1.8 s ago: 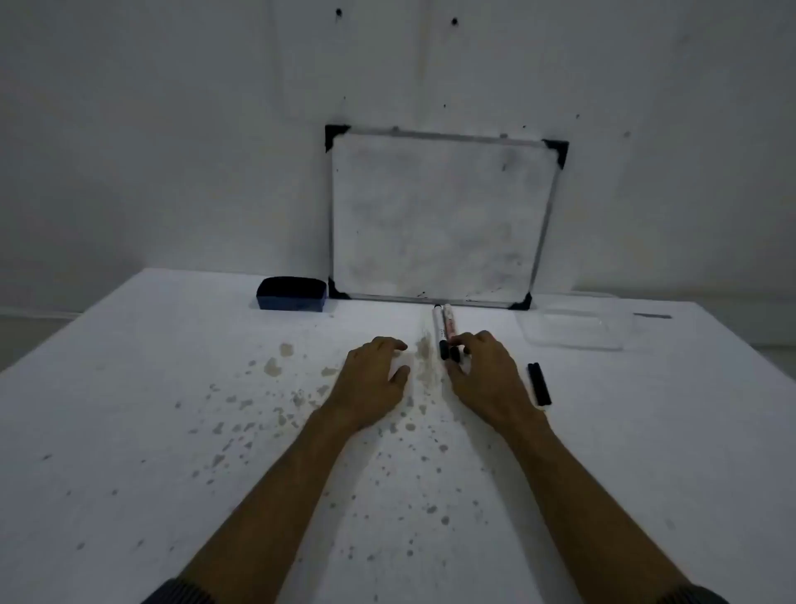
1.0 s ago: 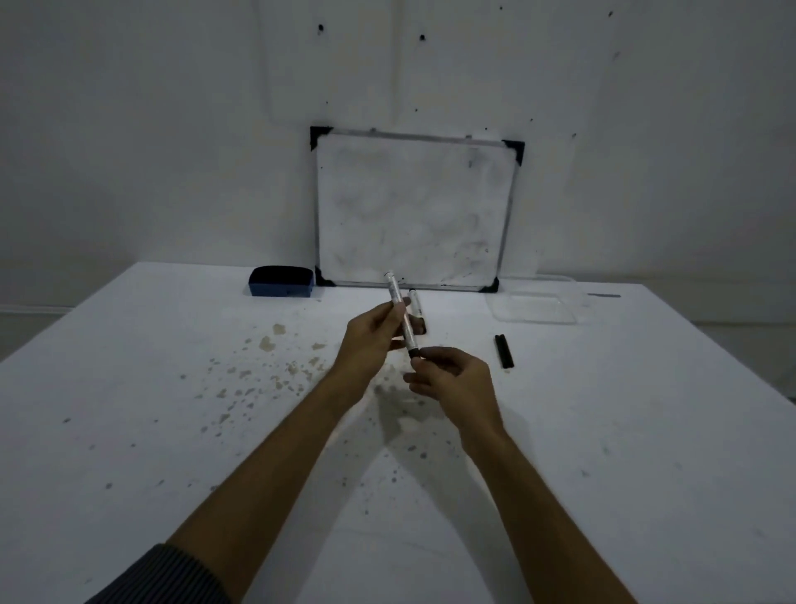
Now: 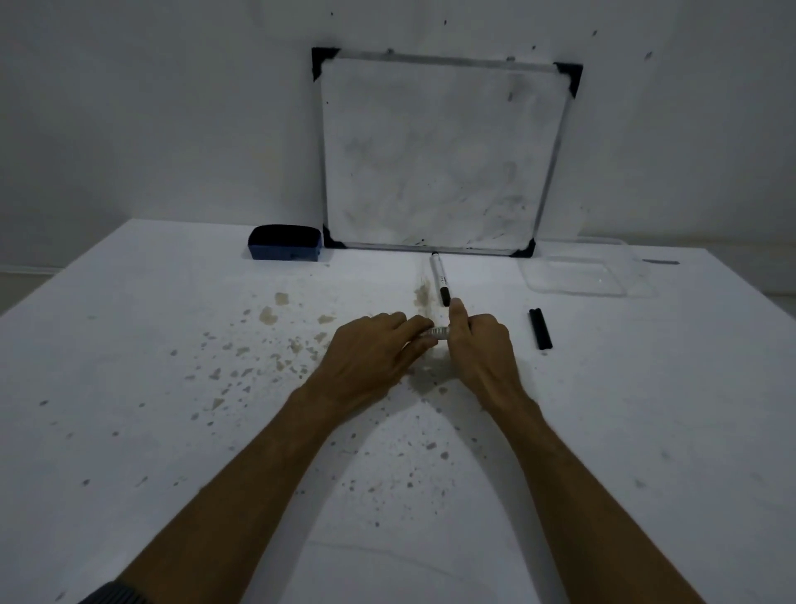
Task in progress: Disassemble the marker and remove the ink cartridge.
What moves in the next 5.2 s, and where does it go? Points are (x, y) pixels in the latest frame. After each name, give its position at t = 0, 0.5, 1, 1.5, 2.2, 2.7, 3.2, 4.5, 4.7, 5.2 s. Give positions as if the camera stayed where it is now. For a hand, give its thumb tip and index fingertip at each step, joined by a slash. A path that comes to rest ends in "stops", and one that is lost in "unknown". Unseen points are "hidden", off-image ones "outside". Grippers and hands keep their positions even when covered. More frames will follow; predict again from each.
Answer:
white marker with red label: (423, 335) (414, 339) (412, 346) (406, 349) (385, 311) (380, 305) (390, 300) (412, 312) (411, 314) (483, 294)
small white marker end plug: hidden hidden hidden hidden (457, 326) (423, 337) hidden hidden hidden (422, 345)
left hand: (432, 332)/(423, 327) (421, 335)/(420, 326) (412, 333)/(409, 350) (408, 331)/(401, 356) (380, 303)/(381, 332) (382, 303)/(396, 305) (377, 292)/(392, 295) (389, 316)/(417, 315) (393, 316)/(418, 319) (394, 321)/(413, 325)
right hand: (458, 297)/(456, 349) (447, 297)/(447, 351) (440, 298)/(441, 355) (429, 303)/(434, 359) (433, 310)/(445, 324) (420, 339)/(422, 327) (410, 315)/(416, 303) (401, 309)/(410, 309) (403, 308)/(409, 306) (488, 278)/(467, 283)

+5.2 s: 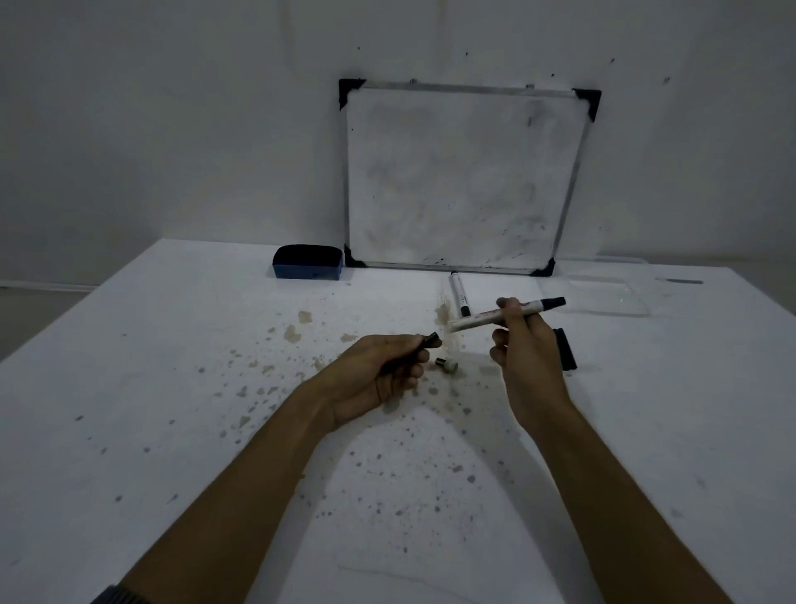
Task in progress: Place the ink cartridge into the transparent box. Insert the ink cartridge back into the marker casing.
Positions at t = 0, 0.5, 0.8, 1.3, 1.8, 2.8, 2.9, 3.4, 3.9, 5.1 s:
white marker with red label: (507, 314) (502, 328) (483, 364) (495, 381) (495, 381) (495, 381) (495, 381) (489, 362) (471, 360) (456, 335)
dark ink cartridge: (414, 352) (418, 348) (410, 340) (498, 327) (618, 256) (614, 305) stops
black ink cartridge: (562, 350) (562, 350) (562, 350) (562, 350) (562, 350) (562, 350) (562, 350) (562, 350) (562, 350) (520, 318)
left hand: (418, 340)/(438, 345) (424, 345)/(432, 341) (407, 340)/(418, 324) (488, 329)/(492, 322) (610, 258)/(606, 254) (573, 306)/(573, 304) (530, 329)/(532, 324) (457, 367)/(468, 352) (472, 369)/(470, 351) (455, 334)/(463, 325)
right hand: (513, 299)/(491, 303) (493, 326)/(517, 293) (475, 358)/(487, 362) (559, 355)/(557, 359) (634, 340)/(631, 341) (616, 334)/(606, 336) (588, 340)/(579, 342) (502, 382)/(509, 369) (499, 355)/(489, 345) (539, 323)/(531, 325)

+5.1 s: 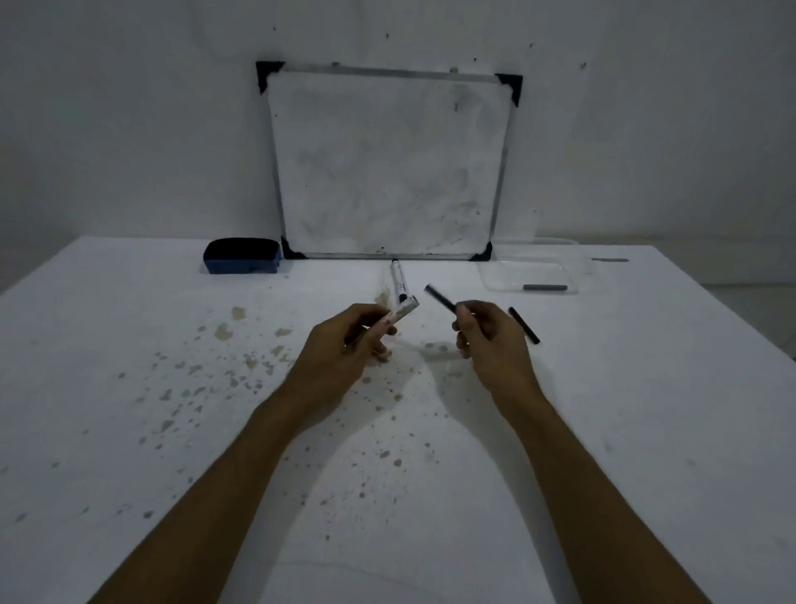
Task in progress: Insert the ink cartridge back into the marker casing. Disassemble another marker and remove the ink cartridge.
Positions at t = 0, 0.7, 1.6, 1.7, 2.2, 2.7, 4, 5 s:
white marker with red label: (384, 324) (369, 335) (363, 330) (350, 322) (362, 330) (375, 335) (372, 335) (344, 280)
small white marker end plug: (378, 353) (378, 353) (378, 353) (378, 353) (402, 334) (407, 314) (401, 323) (313, 261)
black ink cartridge: (446, 303) (421, 325) hidden hidden hidden hidden hidden hidden
left hand: (381, 323)/(390, 313) (388, 333)/(393, 317) (375, 321)/(382, 310) (363, 313)/(367, 300) (374, 321)/(377, 310) (385, 323)/(395, 317) (384, 319)/(390, 344) (293, 280)/(280, 273)
right hand: (462, 307)/(456, 309) (446, 314)/(431, 316) (405, 334)/(401, 313) (399, 342)/(399, 319) (415, 327)/(405, 323) (421, 309)/(406, 309) (411, 323)/(404, 314) (352, 285)/(360, 282)

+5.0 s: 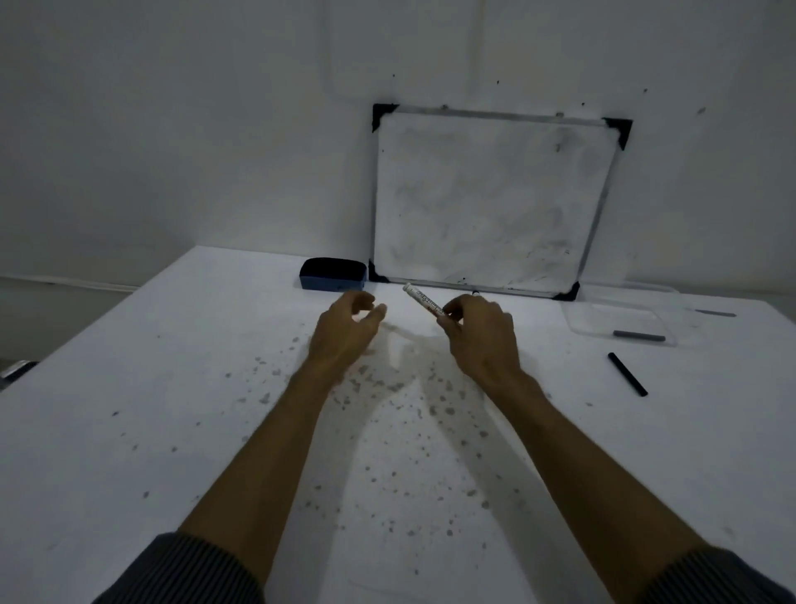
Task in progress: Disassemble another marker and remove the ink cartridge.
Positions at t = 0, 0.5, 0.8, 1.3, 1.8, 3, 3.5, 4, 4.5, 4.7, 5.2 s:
white marker with red label: (434, 309) (403, 292) (412, 293) stops
white marker with black print: (481, 317) (481, 317) (472, 297) (498, 312) (443, 362) (475, 382) (471, 387) (474, 383) (472, 384) (483, 381) (482, 367)
small white marker end plug: (408, 288) (375, 287) stops
small black marker end cap: (475, 292) (475, 292) (478, 287) (484, 276) (424, 314) hidden hidden hidden hidden hidden (438, 350)
left hand: (387, 304)/(373, 295) (389, 329)/(370, 307) (392, 329)/(369, 300) (432, 335)/(424, 314) (423, 325)/(452, 327) (469, 357)/(469, 391) (467, 357)/(473, 388) (463, 358)/(461, 389) (457, 359)/(463, 392) (465, 357)/(463, 377) (434, 346)/(429, 358)
right hand: (441, 314)/(448, 311) (412, 292)/(418, 286) (464, 312)/(484, 300) (512, 333)/(507, 344) (465, 397)/(457, 393) (483, 372)/(485, 398) (478, 367)/(479, 401) (482, 364)/(483, 397) (482, 366)/(486, 397) (486, 358)/(493, 402) (492, 364)/(483, 373)

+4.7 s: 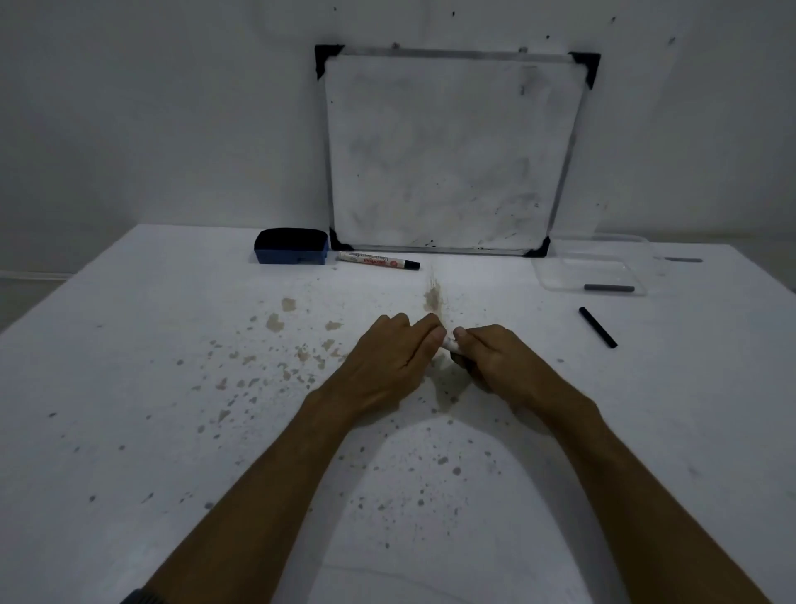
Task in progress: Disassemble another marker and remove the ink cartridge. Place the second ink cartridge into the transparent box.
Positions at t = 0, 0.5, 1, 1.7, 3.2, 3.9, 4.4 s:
white marker with black print: (453, 347) (451, 333) (459, 336) (489, 310) (521, 310) (470, 343) (476, 353)
small black marker end cap: hidden (407, 318) (410, 333) hidden hidden hidden (414, 333)
dark ink cartridge: hidden hidden hidden hidden (416, 345) (436, 339) (592, 277)
left hand: (432, 324)/(433, 345) (401, 315)/(397, 327) (440, 335)/(435, 320) (432, 312)/(447, 321) (423, 331)/(443, 346) (438, 341)/(444, 331) (590, 274)/(587, 271)
right hand: (455, 323)/(463, 368) (461, 329)/(453, 339) (445, 340)/(445, 325) (479, 296)/(465, 315) (515, 294)/(495, 310) (463, 345)/(478, 336) (659, 332)/(673, 319)

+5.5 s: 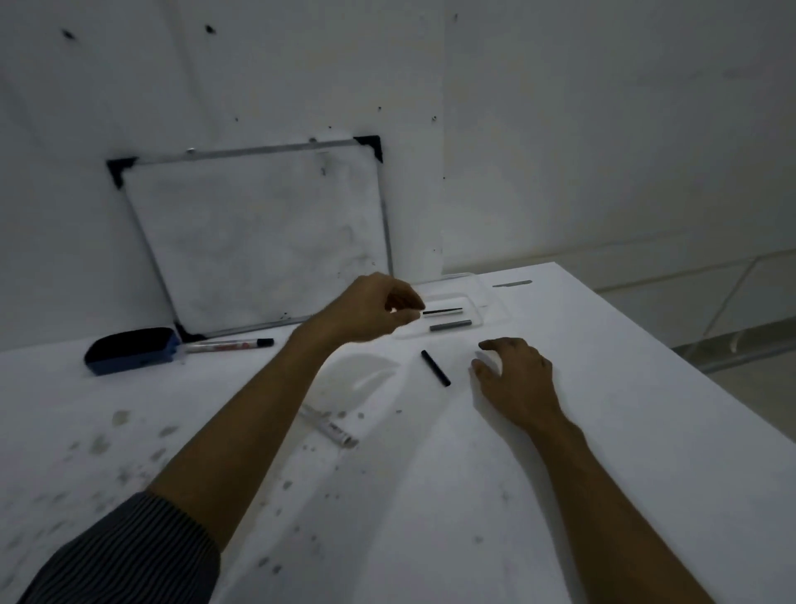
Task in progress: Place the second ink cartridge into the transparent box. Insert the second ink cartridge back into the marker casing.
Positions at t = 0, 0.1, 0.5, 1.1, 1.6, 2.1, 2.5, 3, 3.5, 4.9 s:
white marker with black print: (323, 425) (323, 425) (326, 426) (349, 410) (326, 406) (321, 405) (318, 401) (196, 423) (221, 413) (259, 428)
small black marker end cap: (242, 423) (242, 423) (242, 423) (242, 423) (242, 423) (242, 423) (242, 423) (242, 423) (267, 408) (277, 407)
black ink cartridge: (435, 367) (435, 367) (435, 367) (436, 368) (379, 364) (368, 378) (350, 378) hidden hidden hidden
left hand: (417, 311)/(420, 307) (378, 350)/(393, 344) (337, 437)/(345, 428) (371, 392)/(374, 423) (342, 396)/(347, 386) (336, 397)/(342, 385) (333, 391)/(340, 382) (201, 405)/(213, 402) (217, 404)/(231, 398) (259, 416)/(271, 436)
right hand: (475, 363)/(482, 348) (466, 369)/(472, 356) (432, 409)/(448, 386) (433, 381)/(452, 372) (400, 360)/(395, 356) (385, 368)/(380, 357) (351, 386)/(347, 373) (280, 419)/(281, 401) (260, 410)/(264, 402) (285, 407)/(280, 394)

